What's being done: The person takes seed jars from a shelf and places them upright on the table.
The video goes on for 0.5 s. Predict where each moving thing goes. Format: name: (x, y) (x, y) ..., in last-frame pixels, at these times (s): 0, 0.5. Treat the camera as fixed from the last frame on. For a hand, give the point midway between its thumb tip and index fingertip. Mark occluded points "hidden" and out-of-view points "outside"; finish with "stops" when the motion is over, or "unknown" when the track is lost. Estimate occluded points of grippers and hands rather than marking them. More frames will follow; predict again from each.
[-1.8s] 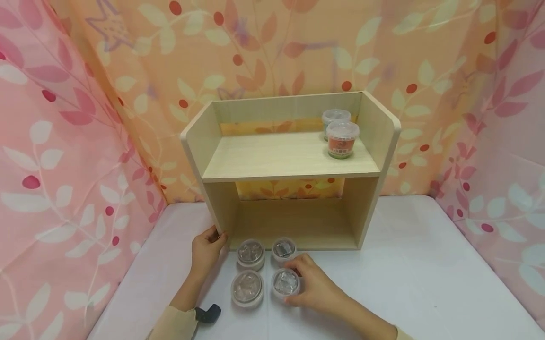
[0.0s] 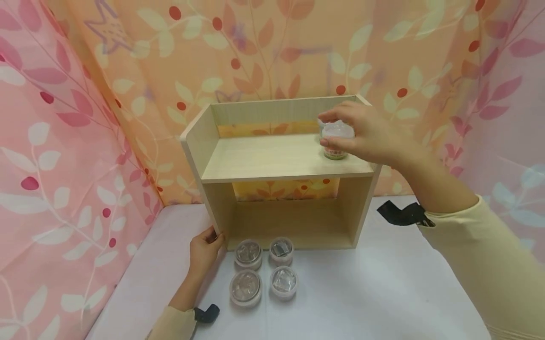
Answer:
right hand: (321, 132) (332, 120)

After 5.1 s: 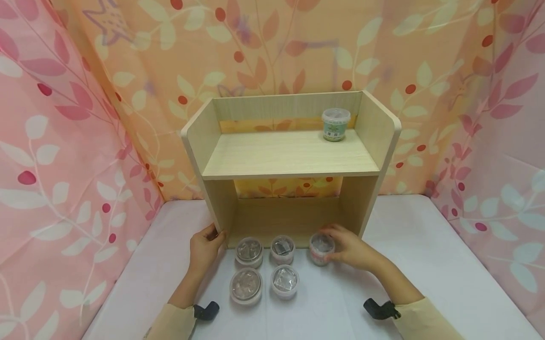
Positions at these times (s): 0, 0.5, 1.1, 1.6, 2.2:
right hand: (319, 247) (320, 249) (314, 230) (304, 174) (314, 104)

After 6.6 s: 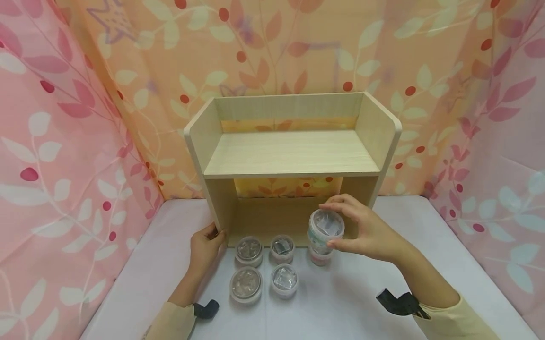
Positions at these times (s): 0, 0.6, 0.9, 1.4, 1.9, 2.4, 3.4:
seed jar with green label: (324, 231) (326, 252) (328, 258) (327, 270) (325, 278) stops
right hand: (323, 228) (325, 253) (325, 260) (325, 271) (324, 278) (324, 281) (329, 278)

